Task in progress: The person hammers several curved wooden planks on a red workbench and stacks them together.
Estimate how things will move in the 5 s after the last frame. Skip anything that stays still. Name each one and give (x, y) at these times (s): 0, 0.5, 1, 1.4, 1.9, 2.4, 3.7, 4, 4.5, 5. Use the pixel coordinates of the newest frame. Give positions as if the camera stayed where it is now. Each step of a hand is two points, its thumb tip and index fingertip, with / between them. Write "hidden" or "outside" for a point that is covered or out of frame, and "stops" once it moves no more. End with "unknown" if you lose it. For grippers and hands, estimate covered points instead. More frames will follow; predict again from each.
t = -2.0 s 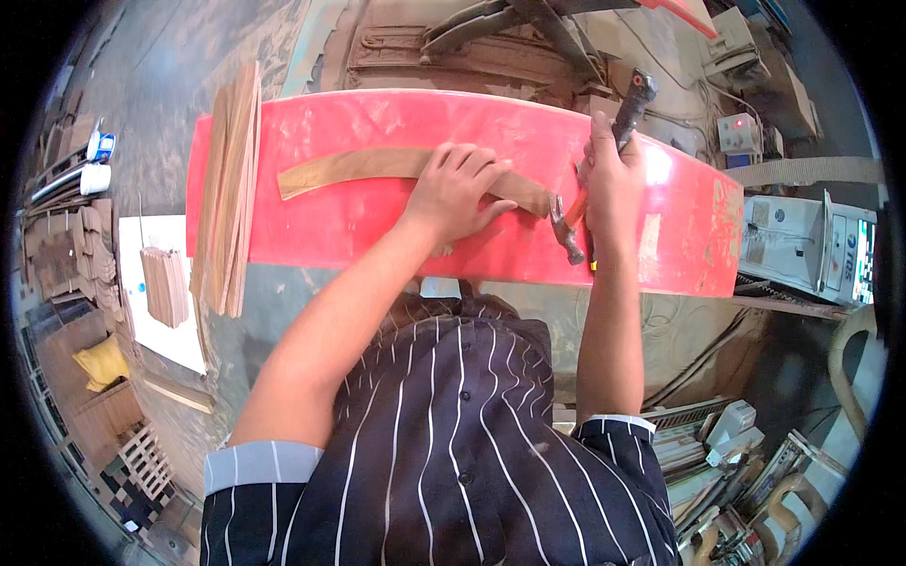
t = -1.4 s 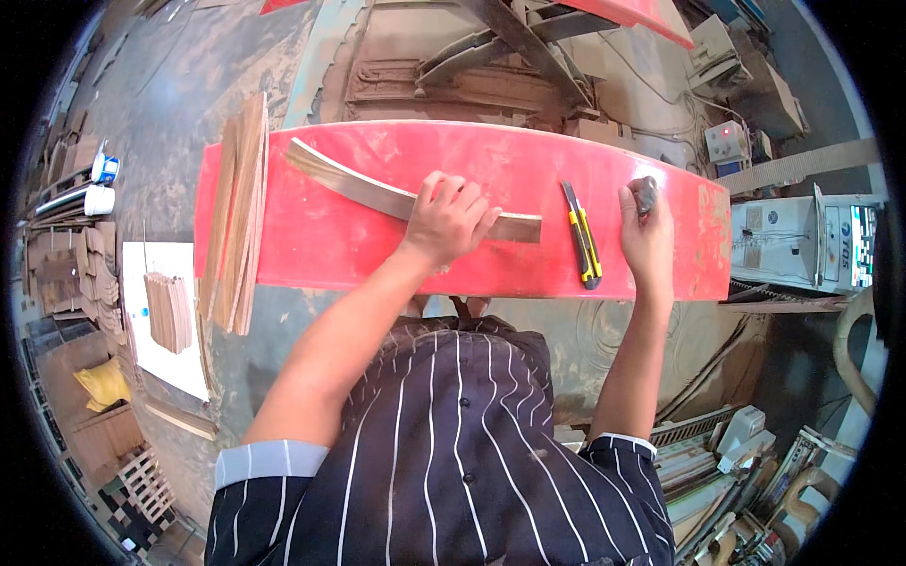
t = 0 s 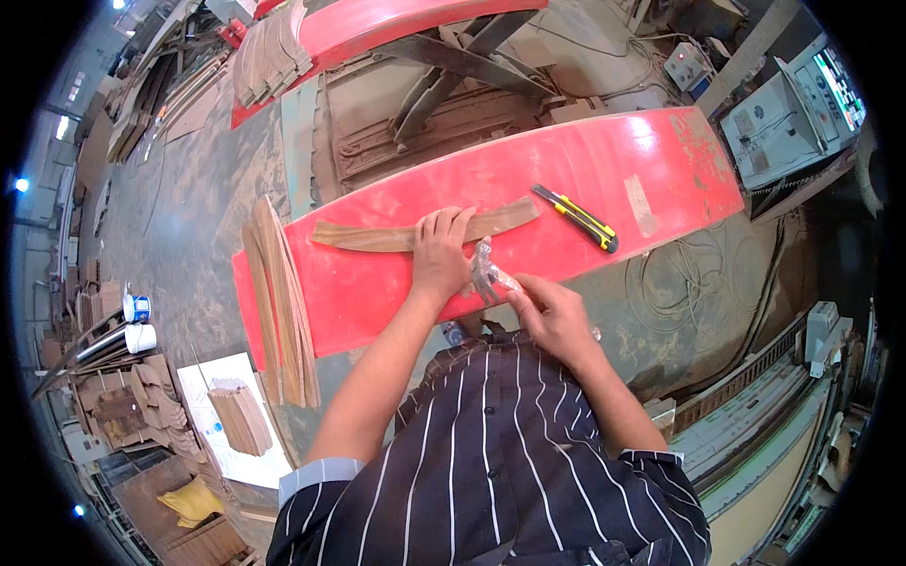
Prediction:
claw hammer with orange and black handle: (521, 294) (560, 279) (577, 264) (568, 266) (548, 279) (555, 265) (601, 230) (599, 241) (602, 239) (562, 255)
right hand: (511, 295)/(520, 280) (549, 272)/(555, 256) (568, 257)/(572, 244) (559, 262)/(564, 254) (532, 275)/(538, 262) (543, 259)/(547, 246) (589, 225)/(584, 228) (594, 220)/(579, 237) (591, 216)/(585, 240) (555, 238)/(552, 257)

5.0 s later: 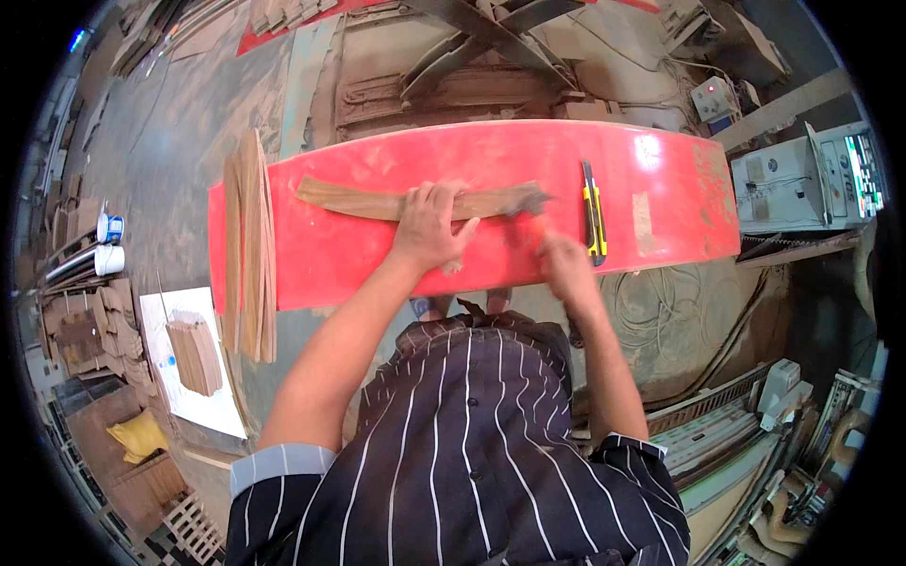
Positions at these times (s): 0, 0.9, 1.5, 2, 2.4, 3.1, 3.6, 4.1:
claw hammer with orange and black handle: (552, 250) (524, 265) (554, 259) (530, 265) (531, 259) (508, 264) (518, 263) (514, 254)
left hand: (472, 220)/(464, 187) (447, 231)/(439, 200) stops
right hand: (549, 231)/(541, 250) (527, 273)/(520, 234) (537, 265)/(536, 231) (522, 272)/(519, 237) (521, 266)/(519, 229) (506, 271)/(503, 235) (515, 267)/(514, 234) (508, 257)/(511, 229)

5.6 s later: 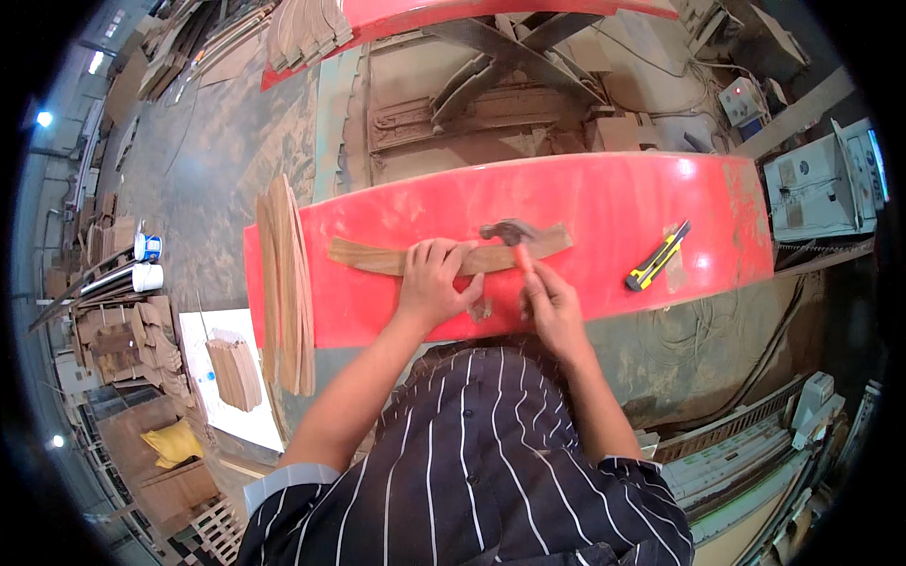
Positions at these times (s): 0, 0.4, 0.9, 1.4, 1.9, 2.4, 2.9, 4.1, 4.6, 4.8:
claw hammer with orange and black handle: (531, 277) (588, 282) (591, 295) (599, 288) (538, 311) (559, 306) (583, 302) (637, 288) (584, 281) (584, 284)
right hand: (530, 274)/(523, 259) (589, 279)/(590, 249) (597, 292)/(602, 262) (590, 295)/(597, 266) (542, 330)/(525, 287) (577, 324)/(565, 277) (583, 319)/(580, 276) (616, 301)/(619, 262) (581, 300)/(578, 263) (585, 292)/(588, 260)

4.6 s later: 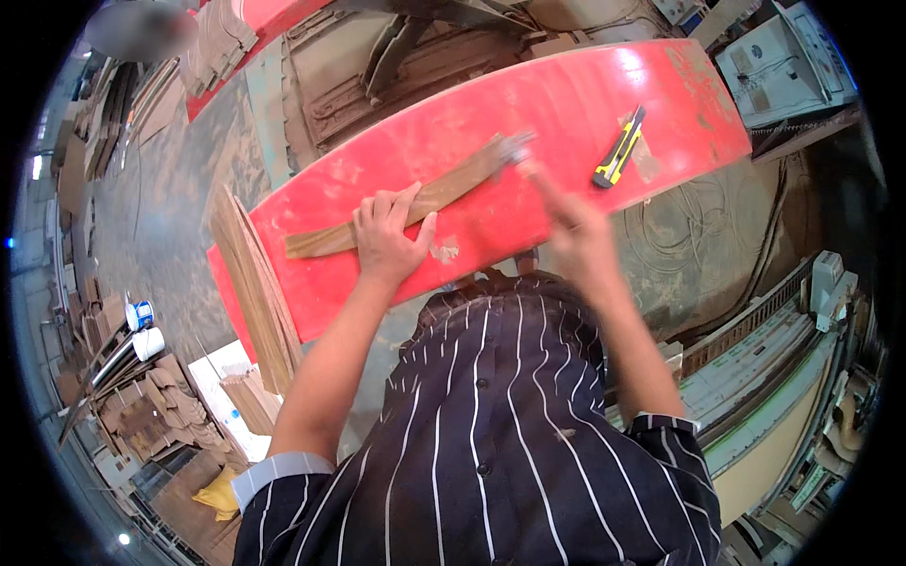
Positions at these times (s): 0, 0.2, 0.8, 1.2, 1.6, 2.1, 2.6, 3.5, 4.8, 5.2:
curved wooden plank: (403, 214) (404, 213) (397, 222) (393, 228) stops
claw hammer with orange and black handle: (546, 192) (549, 197) (602, 226) (575, 217) (567, 194) (552, 244) (561, 196) (563, 191) (585, 205) (563, 220)
left hand: (429, 217)/(416, 185) (427, 219)/(415, 188) (411, 232)/(414, 209) (407, 172)/(386, 155) (421, 165)/(367, 135) (418, 168)/(364, 137) (415, 168)/(360, 135) (415, 169)/(361, 135) (354, 194)/(307, 187) (353, 196)/(302, 193)
right hand: (549, 213)/(534, 175) (554, 206)/(546, 172) (596, 226)/(590, 209) (581, 227)/(567, 194) (571, 211)/(552, 185) (576, 242)/(535, 224) (583, 227)/(542, 201) (578, 216)/(544, 186) (600, 218)/(583, 208) (576, 238)/(567, 234)

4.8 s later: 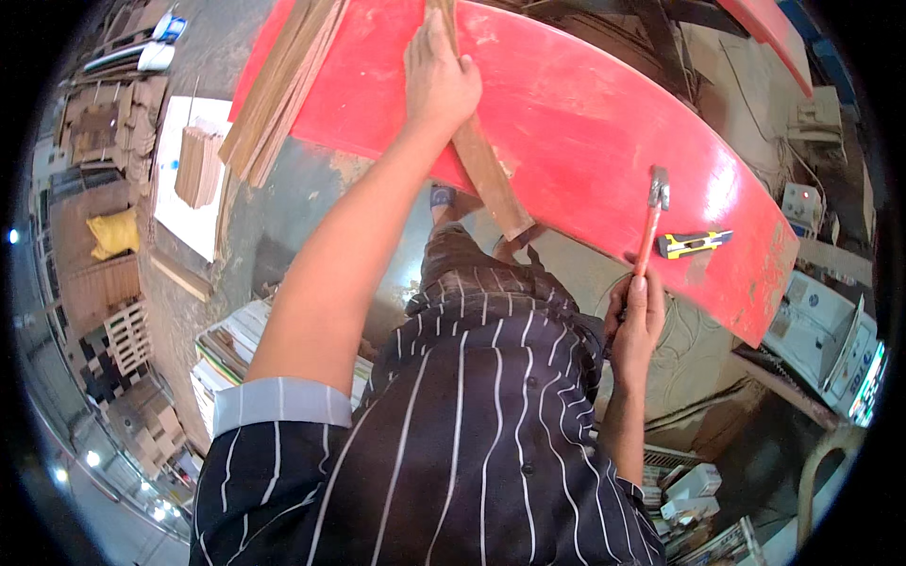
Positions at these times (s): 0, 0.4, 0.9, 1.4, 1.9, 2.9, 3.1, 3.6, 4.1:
curved wooden plank: (462, 120) (466, 116) (469, 117) (457, 114) (503, 119) (489, 121) stops
claw hammer with orange and black handle: (644, 252) (616, 244) (636, 193) (636, 175) stops
yellow and black utility knife: (694, 243) (694, 243) (694, 243) (690, 241) (686, 243) (480, 232) (479, 233) (480, 239) (473, 231)
left hand: (464, 55)/(433, 12) (463, 55)/(425, 12) (468, 57)/(451, 16) (465, 62)/(465, 24) (540, 85)/(571, 48) (526, 93)/(550, 60) stops
right hand: (639, 272)/(629, 251) (605, 267)/(598, 256) (631, 215)/(629, 199) (689, 233)/(710, 232) (687, 249)/(691, 225) (503, 253)/(475, 216) (502, 252)/(473, 216) (493, 254)/(477, 225) (494, 248)/(470, 212)

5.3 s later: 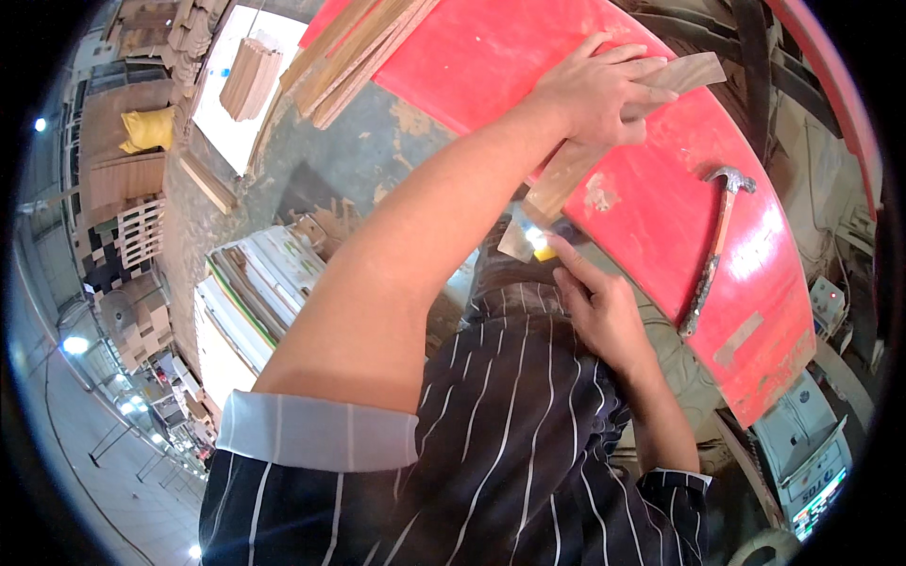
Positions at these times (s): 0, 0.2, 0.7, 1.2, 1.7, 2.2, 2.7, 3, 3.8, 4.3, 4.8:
yellow and black utility knife: (548, 255) (558, 261) (547, 261) (541, 261) (541, 263) (574, 272) (566, 270) (561, 267) (559, 259) stops
right hand: (559, 278)/(550, 237) (569, 287)/(562, 242) (556, 288)/(550, 241) (548, 290)/(545, 239) (545, 289)/(548, 241) (569, 293)/(576, 265) (571, 289)/(575, 246) (571, 290)/(568, 246) (570, 282)/(564, 237) (558, 275)/(552, 240) (563, 267)/(548, 236)

